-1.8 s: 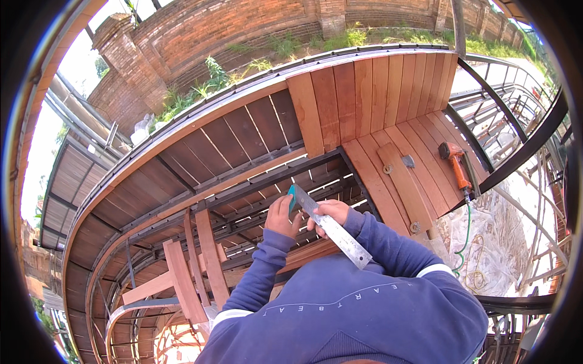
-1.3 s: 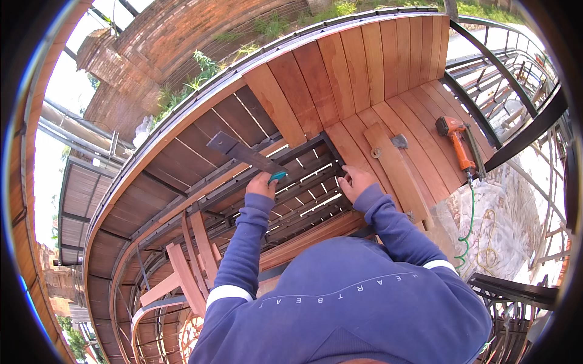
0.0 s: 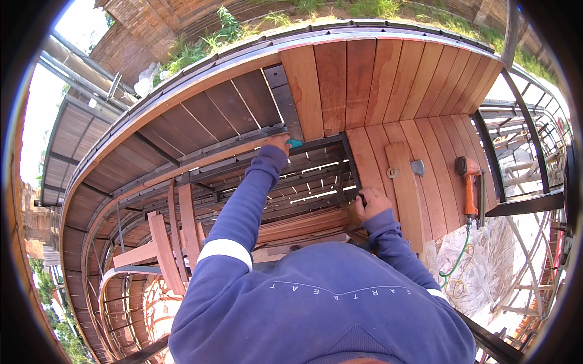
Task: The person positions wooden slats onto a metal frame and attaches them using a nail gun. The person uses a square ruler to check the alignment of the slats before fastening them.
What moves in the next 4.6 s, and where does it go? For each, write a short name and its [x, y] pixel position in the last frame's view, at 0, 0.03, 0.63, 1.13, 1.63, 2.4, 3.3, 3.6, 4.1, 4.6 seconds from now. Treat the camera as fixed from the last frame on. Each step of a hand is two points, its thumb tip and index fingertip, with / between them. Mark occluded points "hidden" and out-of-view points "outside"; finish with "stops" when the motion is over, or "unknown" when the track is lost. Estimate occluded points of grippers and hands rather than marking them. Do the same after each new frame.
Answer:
metal square ruler with teal handle: [286, 107] [286, 107] [285, 107] [286, 106] [244, 169] outside [211, 327] [219, 282] [202, 277] [201, 275]
orange pneumatic nail gun: [470, 181] [470, 181] [470, 181] [470, 181] [470, 181] [485, 180] [390, 205] [336, 172] [325, 166] [319, 168]
left hand: [289, 145]/[285, 141] [289, 145]/[285, 141] [289, 145]/[286, 140] [290, 145]/[286, 140] [284, 201]/[282, 192] outside [277, 324]/[284, 306] [245, 251]/[243, 251] [239, 245]/[242, 250] [238, 245]/[241, 249]
right hand: [360, 197]/[362, 193] [360, 197]/[362, 193] [359, 198]/[362, 194] [359, 198]/[362, 194] [396, 188]/[401, 178] [478, 194]/[485, 188] [386, 205]/[389, 192] [333, 167]/[335, 166] [322, 160]/[322, 161] [315, 165]/[315, 164]

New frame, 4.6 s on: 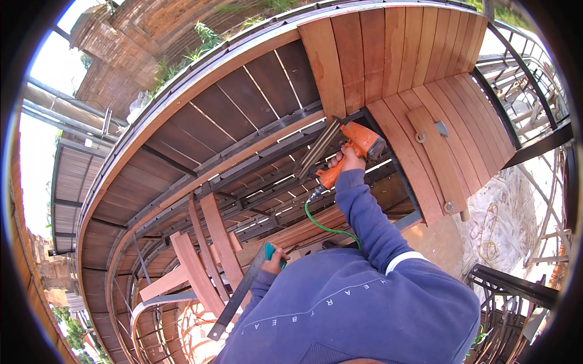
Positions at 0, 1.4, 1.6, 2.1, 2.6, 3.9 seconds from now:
metal square ruler with teal handle: [242, 289] [233, 279] [232, 279] [232, 279] [231, 279] [242, 286]
orange pneumatic nail gun: [350, 147] [362, 140] [369, 137] [373, 137] [378, 135] [381, 112]
left hand: [278, 248]/[281, 253] [276, 246]/[275, 249] [273, 244]/[274, 247] [275, 246]/[275, 248] [271, 245]/[269, 245] [274, 242]/[275, 245]
right hand: [344, 147]/[343, 146] [354, 139]/[353, 140] [361, 135]/[360, 137] [364, 136]/[362, 136] [369, 132]/[368, 135] [370, 116]/[370, 113]

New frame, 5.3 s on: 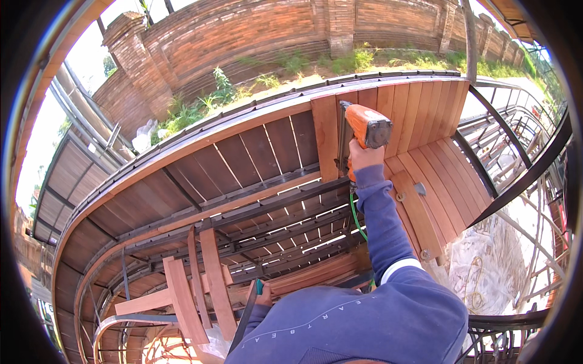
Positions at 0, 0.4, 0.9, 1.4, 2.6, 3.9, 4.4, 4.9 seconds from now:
metal square ruler with teal handle: [246, 316] [246, 313] [245, 315] [247, 317] [248, 318] [343, 269] [437, 180] [426, 177]
orange pneumatic nail gun: [361, 135] [373, 129] [364, 133] [356, 133] [479, 201] [462, 186] [455, 184] hidden
left hand: [266, 283]/[265, 286] [265, 283]/[265, 285] [266, 282]/[266, 284] [267, 283]/[267, 285] [263, 278]/[261, 282] [398, 279]/[395, 282] [446, 246]/[433, 240] unknown
right hand: [353, 139]/[353, 137] [366, 132]/[366, 131] [356, 138]/[357, 135] [350, 140]/[351, 136] [476, 212]/[478, 204] [445, 207]/[448, 192] [448, 194]/[446, 195] [415, 177]/[415, 168]

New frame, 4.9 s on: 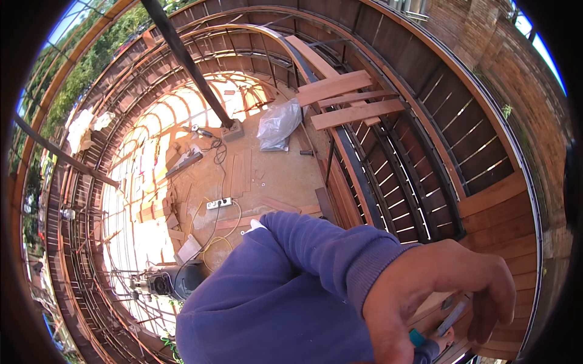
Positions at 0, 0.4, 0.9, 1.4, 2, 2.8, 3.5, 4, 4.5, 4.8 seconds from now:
reddish wooden slat: [333, 87] [333, 87] [333, 87] [333, 87] [333, 87] [333, 87] [333, 87] [342, 87] [343, 94] [360, 81]
left hand: outside/[498, 304] [392, 224]/[393, 217] [271, 181]/[275, 178] [235, 189]/[236, 187] [271, 182]/[269, 180] [281, 184]/[280, 183] [287, 180]/[288, 179] [325, 106]/[323, 100] [337, 100]/[335, 91] [346, 84]/[348, 79]
right hand: [452, 309]/[458, 309] [449, 237]/[462, 232] [375, 180]/[388, 171] [352, 160]/[367, 156] [343, 158]/[356, 154] [355, 159]/[368, 159] [350, 167]/[362, 164] [347, 168]/[359, 168] stops

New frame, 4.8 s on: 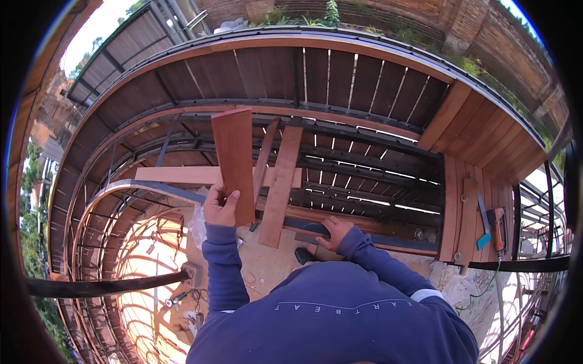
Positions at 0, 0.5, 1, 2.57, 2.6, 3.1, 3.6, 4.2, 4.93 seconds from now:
reddish wooden slat: [235, 166] [366, 107] [402, 98] [421, 102] [421, 102] [421, 104] [420, 103] [418, 103] [410, 99]
left hand: [235, 193]/[229, 184] [368, 129]/[366, 117] [402, 109]/[400, 101] [419, 75]/[419, 62] [423, 72]/[424, 59] [426, 71]/[430, 63] [427, 69]/[428, 63] [424, 67]/[424, 62] [415, 62]/[416, 57]
right hand: [319, 239]/[325, 225] [403, 233]/[409, 226] [407, 236]/[412, 237] [406, 236]/[413, 236] [406, 236]/[413, 236] [407, 235]/[413, 235] [409, 234]/[414, 235] [408, 235]/[414, 234] [434, 228]/[440, 222]

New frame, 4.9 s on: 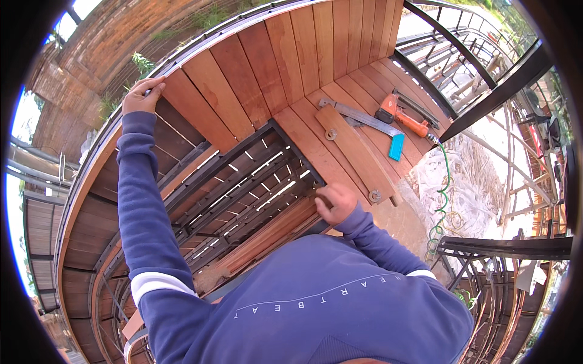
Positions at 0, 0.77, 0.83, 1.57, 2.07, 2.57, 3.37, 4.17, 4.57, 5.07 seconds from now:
wooden spacer board with metal washers: [356, 153] [349, 88] [328, 95] [225, 89] [228, 91] [227, 92] [230, 96] [224, 98] [217, 104] [217, 104]
left hand: [161, 84]/[160, 78] [169, 79]/[170, 73] [171, 79]/[171, 73] [176, 77]/[177, 71] [176, 77]/[175, 70] [177, 76]/[176, 68] [176, 83]/[177, 69] [175, 95]/[172, 73] [173, 92]/[170, 73] [166, 98]/[163, 75]
right hand: [320, 202]/[321, 192] [329, 124]/[332, 118] [306, 121]/[309, 115] [231, 112]/[236, 107] [233, 113]/[242, 110] [232, 114]/[243, 111] [237, 119]/[248, 115] [232, 127]/[243, 115] [262, 127]/[274, 108] [416, 138]/[418, 120]

